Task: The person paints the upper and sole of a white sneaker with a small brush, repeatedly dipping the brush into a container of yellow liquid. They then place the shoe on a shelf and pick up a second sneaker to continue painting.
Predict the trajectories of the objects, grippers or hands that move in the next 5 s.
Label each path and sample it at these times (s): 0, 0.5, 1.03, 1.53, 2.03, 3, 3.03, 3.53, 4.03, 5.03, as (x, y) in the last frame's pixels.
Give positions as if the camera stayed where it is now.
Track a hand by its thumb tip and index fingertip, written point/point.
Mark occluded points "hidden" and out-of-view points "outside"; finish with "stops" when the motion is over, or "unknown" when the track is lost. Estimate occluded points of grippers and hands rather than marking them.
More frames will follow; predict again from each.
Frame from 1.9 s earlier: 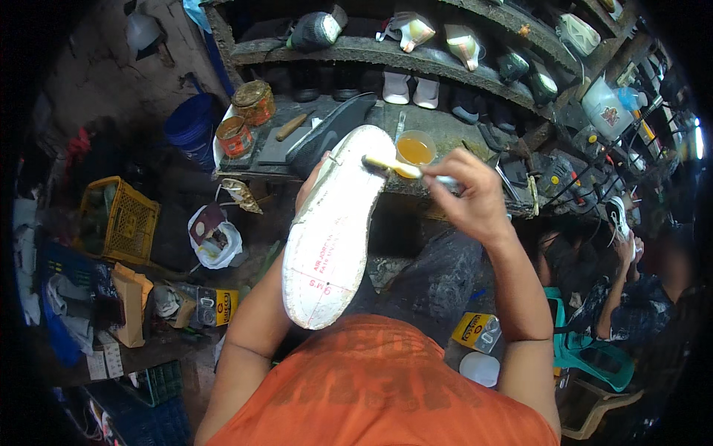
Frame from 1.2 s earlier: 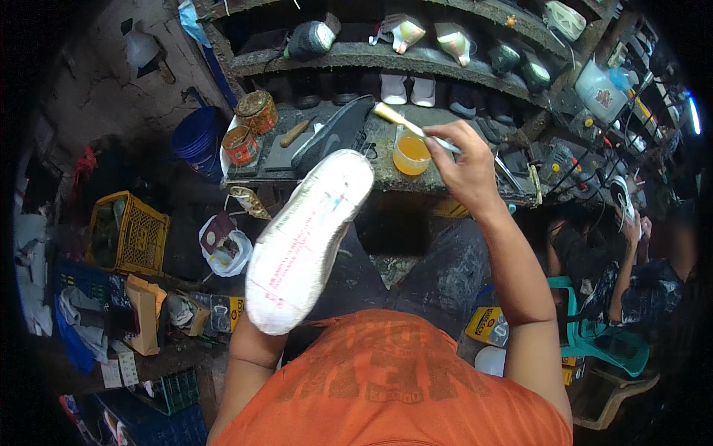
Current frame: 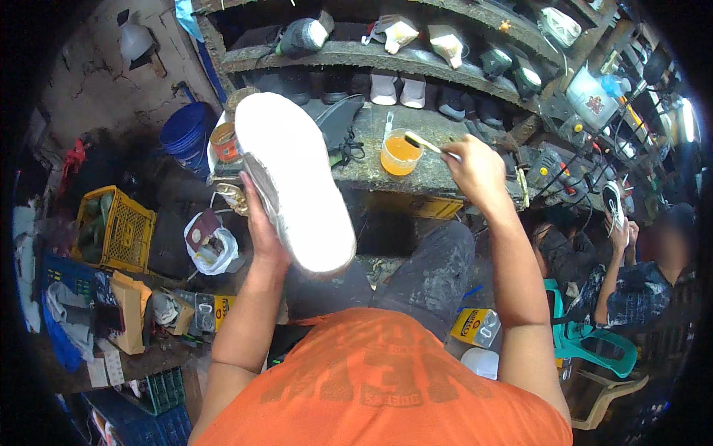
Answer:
white sneaker: (295, 184) (302, 218) (330, 226) (333, 230) (320, 230) (314, 210) (313, 209) (298, 155) (467, 92) (524, 2)
small toothbrush-style brush: (431, 146) (418, 152) (387, 169) (364, 194) (383, 172) (341, 238) (332, 262) (442, 175) (501, 205) (552, 64)
left hand: (240, 179)/(278, 160) (269, 205)/(292, 200) (302, 206)/(326, 203) (301, 207)/(327, 202) (287, 213)/(311, 204) (292, 198)/(314, 192) (294, 196)/(314, 189) (277, 153)/(301, 140) (405, 94)/(402, 75) (302, 183)/(309, 181)
right hand: (449, 155)/(449, 150) (435, 160)/(436, 156) (416, 178)/(414, 171) (395, 202)/(394, 192) (417, 191)/(415, 183) (389, 208)/(387, 204) (384, 220)/(381, 218) (379, 230)/(394, 184) (442, 185)/(448, 182) (518, 13)/(534, 24)

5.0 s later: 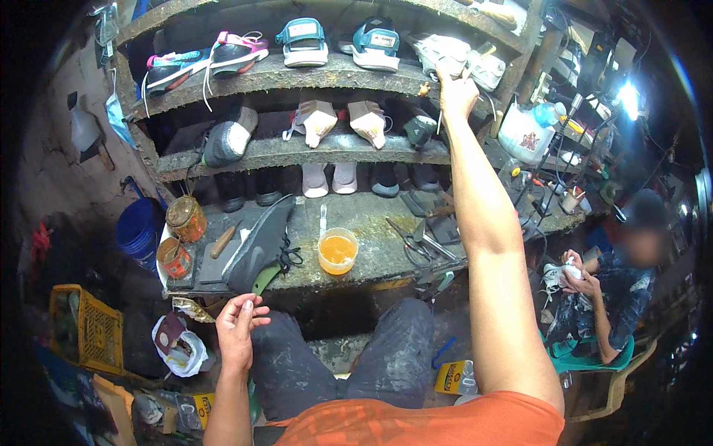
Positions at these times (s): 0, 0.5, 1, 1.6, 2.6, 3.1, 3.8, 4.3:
white sneaker: (442, 54) (448, 55) (449, 72) stops
small toothbrush-style brush: (478, 117) (481, 68) (415, 47) (575, 180) (403, 288) (343, 242) (350, 249) (356, 265)
teal and white shoe: (375, 47) (375, 47) (375, 47) (412, 106) (263, 306) (250, 344) (278, 338) (279, 318)
left hand: (248, 301)/(254, 296) (252, 304)/(258, 299) (257, 305)/(263, 300) (259, 306)/(261, 289) (236, 352)/(230, 268) (258, 375)/(212, 309) (315, 371)/(246, 311) (306, 346)/(263, 314)
right hand: (437, 67)/(455, 74) (443, 68)/(463, 73) (391, 73)/(404, 56) (524, 151)/(516, 131) (402, 309)/(386, 304) (362, 240)/(362, 237) (371, 252)/(372, 251) (380, 282)/(374, 281)

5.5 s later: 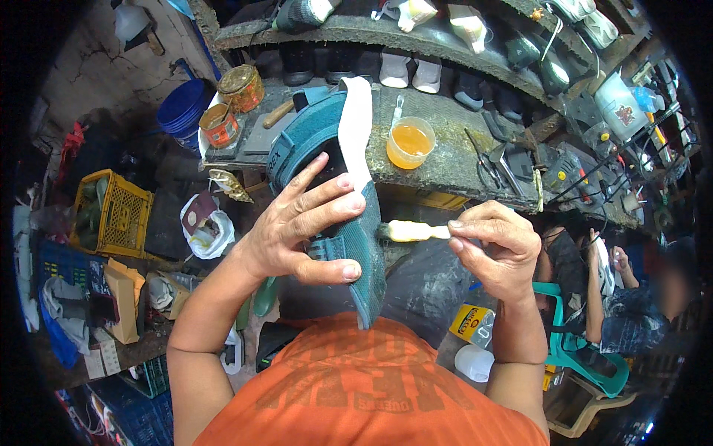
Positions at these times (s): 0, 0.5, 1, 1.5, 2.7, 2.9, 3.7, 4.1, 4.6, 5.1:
small toothbrush-style brush: (421, 231) (414, 249) (415, 261) (416, 269) (418, 251) (414, 259) (417, 263) (422, 256) (421, 256) (431, 231)
teal and white shoe: (338, 195) (340, 197) (337, 196) (336, 197) (340, 199) (337, 202) (348, 232) (353, 249) stops
left hand: (343, 264)/(357, 270) (343, 263)/(358, 272) (342, 258)/(356, 262) (341, 254)/(356, 257) (347, 251)/(357, 241) (340, 250)/(358, 239) (356, 281)/(369, 216) (364, 300)/(377, 214) (358, 310)/(372, 209) (360, 310)/(367, 200)
right hand: (452, 243)/(452, 226) (446, 254)/(444, 239) (445, 262)/(445, 246) (445, 269)/(445, 255) (448, 255)/(448, 239) (444, 261)/(443, 244) (448, 258)/(449, 244) (452, 253)/(455, 238) (452, 252)/(455, 237) (460, 241)/(463, 224)

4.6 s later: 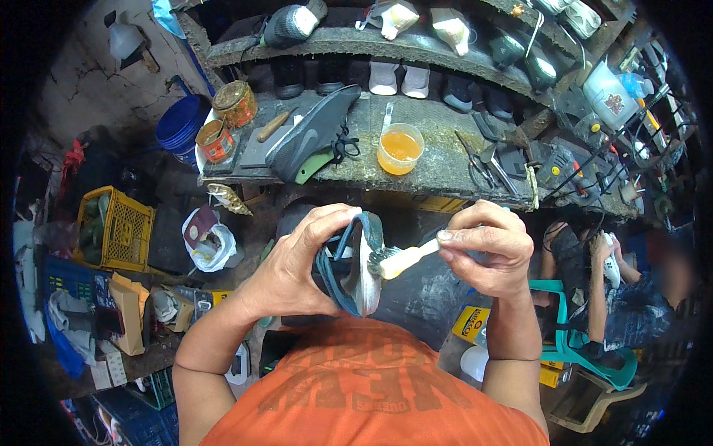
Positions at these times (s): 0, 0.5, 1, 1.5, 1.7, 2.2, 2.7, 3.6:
small toothbrush-style brush: (409, 258) (417, 233) (396, 223) (393, 234) (393, 236) (402, 245) (392, 208) (390, 241)
teal and white shoe: (349, 261) (347, 257) (344, 250) (343, 246) (344, 244) (339, 238) (340, 242) (340, 235)
left hand: (353, 314)/(358, 214) (354, 313)/(353, 207) (352, 314)/(347, 200) (351, 321)/(340, 193) (351, 320)/(340, 192) (347, 316)/(336, 180) (346, 323)/(338, 186) (348, 322)/(335, 181)
right hand: (440, 253)/(440, 237) (447, 241)/(447, 224) (435, 232)/(432, 216) (430, 237)/(429, 222) (431, 238)/(430, 224) (437, 239)/(438, 223) (434, 220)/(431, 202) (428, 234)/(427, 218)

